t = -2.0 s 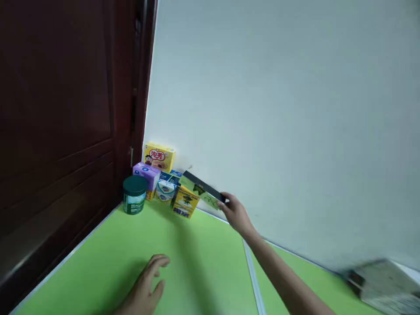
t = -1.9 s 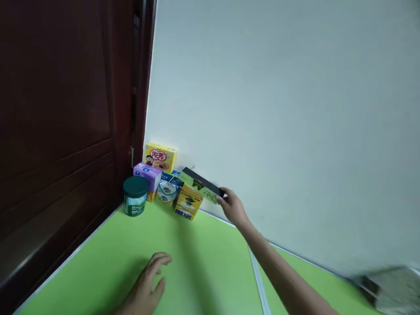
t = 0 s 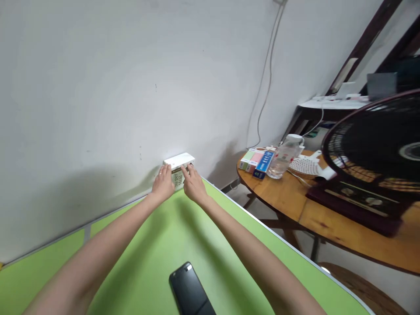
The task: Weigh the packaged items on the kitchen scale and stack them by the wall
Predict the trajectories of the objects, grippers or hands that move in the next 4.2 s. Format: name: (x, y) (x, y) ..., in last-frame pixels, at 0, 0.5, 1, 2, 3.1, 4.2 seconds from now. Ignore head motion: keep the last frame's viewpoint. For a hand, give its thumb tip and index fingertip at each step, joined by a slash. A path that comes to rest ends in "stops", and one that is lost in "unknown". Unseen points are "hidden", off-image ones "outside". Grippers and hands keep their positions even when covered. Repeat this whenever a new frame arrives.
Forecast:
white Super Meal box: (178, 170) (192, 176) (125, 302) outside outside outside
left hand: (171, 183)/(171, 166) (185, 188)/(180, 169) outside/(62, 306) unknown
right hand: (188, 182)/(181, 167) (200, 188)/(193, 181) outside/(128, 277) unknown

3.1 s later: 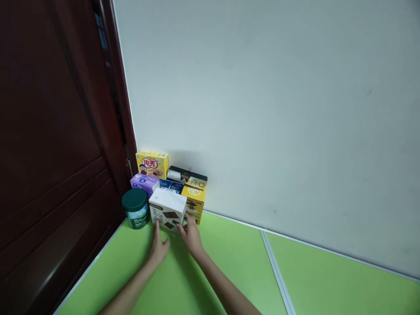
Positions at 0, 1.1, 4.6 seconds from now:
white Super Meal box: (168, 210) (163, 210) (158, 249)
left hand: (167, 239)/(157, 219) outside/(195, 301) outside
right hand: (179, 223)/(181, 211) outside (174, 264)/(172, 237)

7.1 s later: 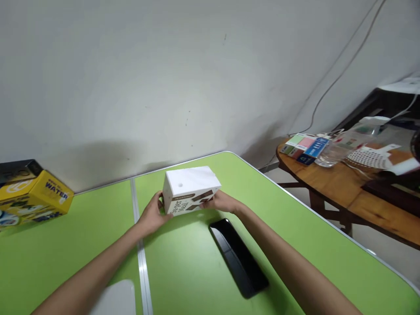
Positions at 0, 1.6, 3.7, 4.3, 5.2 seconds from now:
white Super Meal box: (190, 191) (216, 146) (216, 144) (212, 143) (208, 150)
left hand: (174, 216)/(167, 195) (207, 168)/(201, 155) (203, 165)/(202, 154) (203, 167)/(200, 155) outside
right hand: (201, 209)/(194, 197) (211, 170)/(211, 160) unknown

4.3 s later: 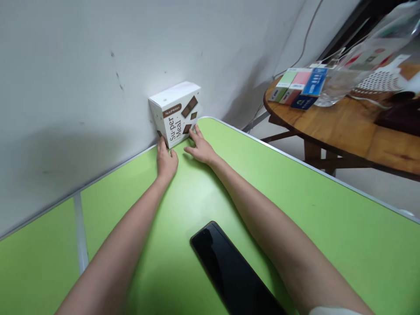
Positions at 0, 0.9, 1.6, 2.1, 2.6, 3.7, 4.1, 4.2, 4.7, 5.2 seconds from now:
long slim black box: hidden outside outside outside outside outside (181, 96) (180, 79) (166, 80) (164, 88)
white Super Meal box: (176, 113) (174, 125) stops
left hand: (171, 152)/(163, 135) outside outside outside unknown

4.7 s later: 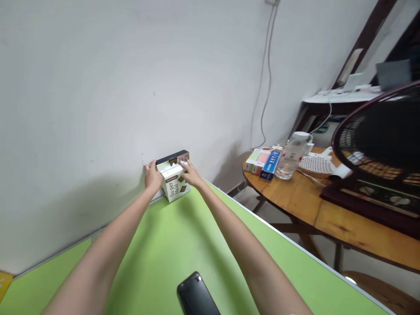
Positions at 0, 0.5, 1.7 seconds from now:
left hand: (157, 171)/(156, 161) (116, 284)/(130, 264) outside
right hand: (184, 175)/(180, 162) (139, 279)/(130, 261) outside

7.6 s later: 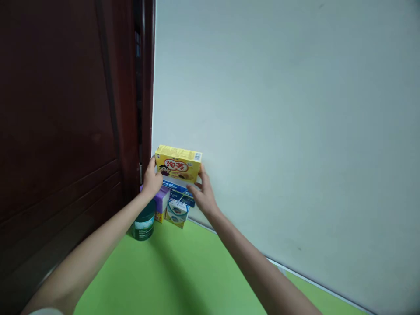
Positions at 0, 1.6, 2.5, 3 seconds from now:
yellow puff snack box with cartoon: (178, 164) hidden outside outside

